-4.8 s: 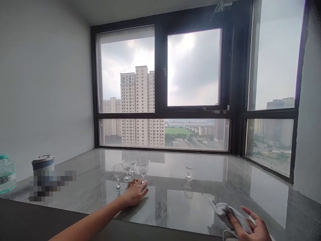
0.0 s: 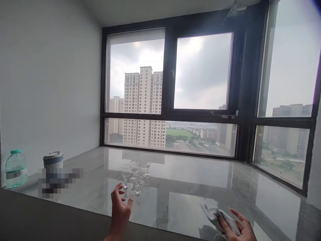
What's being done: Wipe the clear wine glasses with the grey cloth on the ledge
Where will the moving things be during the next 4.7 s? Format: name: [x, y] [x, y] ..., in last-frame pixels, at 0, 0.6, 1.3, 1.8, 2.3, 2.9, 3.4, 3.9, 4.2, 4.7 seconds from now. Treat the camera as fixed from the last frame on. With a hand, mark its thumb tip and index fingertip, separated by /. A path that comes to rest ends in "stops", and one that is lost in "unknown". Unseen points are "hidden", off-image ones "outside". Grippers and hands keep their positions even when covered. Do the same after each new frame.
grey cloth: [220, 220] [202, 204] [212, 201] [199, 186] [196, 198] [230, 205] [233, 211] [212, 205] [215, 206] [221, 204]
clear wine glass: [126, 176] [159, 187] [192, 191] [190, 184] [177, 179] [191, 181] [197, 174] stops
clear wine glass: hidden [125, 175] [125, 175] [125, 175] [125, 175] [125, 175] [125, 175] [125, 175] [128, 181] [195, 196]
left hand: [129, 193]/[122, 184] [157, 192]/[158, 193] [184, 190]/[188, 192] [185, 188]/[187, 191] [185, 184]/[186, 186] [199, 187]/[194, 187] [189, 201]/[185, 185] [128, 180]/[121, 175] [133, 186]/[130, 189] [185, 193]/[188, 191]
right hand: [219, 206]/[228, 208] [207, 200]/[214, 186] [210, 195]/[219, 191] [198, 178]/[205, 173] [194, 191]/[201, 188] [233, 199]/[246, 201] [234, 203]/[244, 204] [213, 198]/[221, 195] [217, 201]/[225, 196] [228, 202]/[231, 198]

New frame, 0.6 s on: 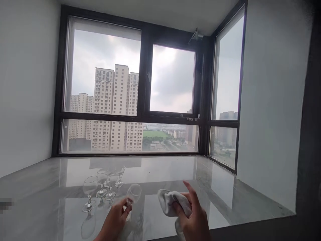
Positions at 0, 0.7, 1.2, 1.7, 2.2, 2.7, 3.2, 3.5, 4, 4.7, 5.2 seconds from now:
grey cloth: [173, 203] [182, 197] [171, 185] [169, 198] [195, 196] [197, 200] [182, 200] [184, 201] [188, 198] [184, 206] [185, 196]
clear wine glass: [132, 196] [165, 191] [164, 185] [151, 182] [165, 181] [170, 173] stops
clear wine glass: [90, 192] [90, 192] [90, 192] [90, 192] [90, 192] [90, 192] [90, 192] [93, 198] [167, 196] [171, 202] [168, 193]
left hand: [130, 203]/[132, 203] [158, 192]/[162, 194] [159, 190]/[161, 193] [158, 186]/[160, 188] [172, 185]/[167, 187] [162, 202]/[159, 187] [93, 197]/[84, 192] [100, 204]/[97, 208] [159, 196]/[162, 193] [161, 202]/[163, 202] [164, 201]/[161, 206]
right hand: [176, 198]/[182, 182] [180, 192]/[187, 185] [170, 178]/[176, 172] [167, 191]/[173, 186] [197, 190]/[205, 189] [197, 193]/[205, 192] [182, 194]/[189, 189] [185, 196]/[192, 190] [193, 194]/[195, 190] [182, 203]/[184, 192] [184, 191]/[189, 184]

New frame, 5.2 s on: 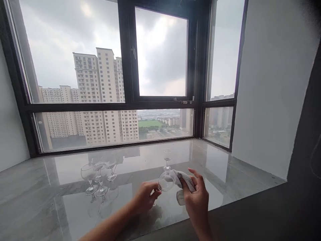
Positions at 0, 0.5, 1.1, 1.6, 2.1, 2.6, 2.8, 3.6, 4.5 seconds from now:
grey cloth: [185, 183] [168, 185] [189, 175] [187, 179] [174, 182] [179, 179] [183, 178] [181, 191] [183, 184]
clear wine glass: [166, 182] [148, 173] [173, 168] [171, 165] stops
clear wine glass: [101, 181] [101, 181] [101, 181] [101, 181] [99, 181] [161, 180] [166, 179] [173, 191] [161, 169]
left hand: [161, 190]/[159, 195] [156, 179]/[156, 184] [179, 172]/[176, 173] [136, 188]/[135, 184] [108, 185]/[105, 184] [152, 183]/[155, 183] [157, 181]/[161, 181] [165, 191]/[167, 191] [172, 179]/[171, 181]
right hand: [183, 178]/[188, 170] [165, 182]/[169, 177] [192, 171]/[198, 168] [186, 174]/[193, 170] [173, 180]/[180, 172] [182, 174]/[184, 169] [188, 173]/[189, 169] [181, 188]/[180, 172] [188, 176]/[192, 172]

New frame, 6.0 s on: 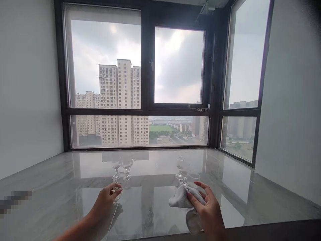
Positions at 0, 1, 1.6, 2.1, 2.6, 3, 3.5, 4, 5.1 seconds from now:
grey cloth: [185, 198] [181, 198] [179, 193] [176, 196] [186, 192] [193, 195] [191, 201] [170, 210] [189, 196]
clear wine glass: [117, 184] [173, 192] [171, 190] [171, 193] [166, 177] [166, 166] stops
clear wine glass: [127, 167] [127, 167] [127, 167] [127, 167] [127, 167] [127, 167] [127, 167] [127, 164] [177, 196]
left hand: [125, 186]/[124, 187] [167, 192]/[168, 194] [166, 190]/[169, 194] [166, 193]/[170, 198] [167, 184]/[168, 185] [173, 170]/[170, 173] [146, 178]/[144, 172] [132, 169]/[131, 167] [169, 192]/[174, 195]
right hand: [188, 187]/[194, 181] [182, 198]/[183, 180] [181, 194]/[188, 179] [180, 201]/[179, 181] [196, 195]/[201, 179] [204, 196]/[212, 177] [199, 198]/[209, 180] [181, 208]/[181, 187] [191, 194]/[195, 181]

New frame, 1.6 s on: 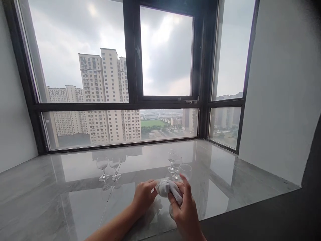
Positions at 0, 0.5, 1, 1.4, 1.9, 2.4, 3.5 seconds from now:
grey cloth: [171, 190] [167, 194] [178, 190] [185, 193] [183, 199] [161, 210] [181, 193]
clear wine glass: [162, 188] [163, 191] [157, 174] [157, 162] stops
clear wine glass: [115, 167] [115, 167] [115, 167] [115, 167] [115, 167] [115, 165] [169, 194]
left hand: [157, 188]/[161, 191] [158, 191]/[161, 196] [158, 182]/[159, 182] [165, 165]/[162, 169] [136, 177]/[133, 171] [120, 170]/[119, 167] [160, 190]/[166, 192]
right hand: [172, 191]/[179, 175] [172, 198]/[170, 178] [188, 191]/[192, 174] [196, 193]/[203, 171] [191, 196]/[201, 174] [173, 206]/[173, 184] [183, 192]/[186, 177]

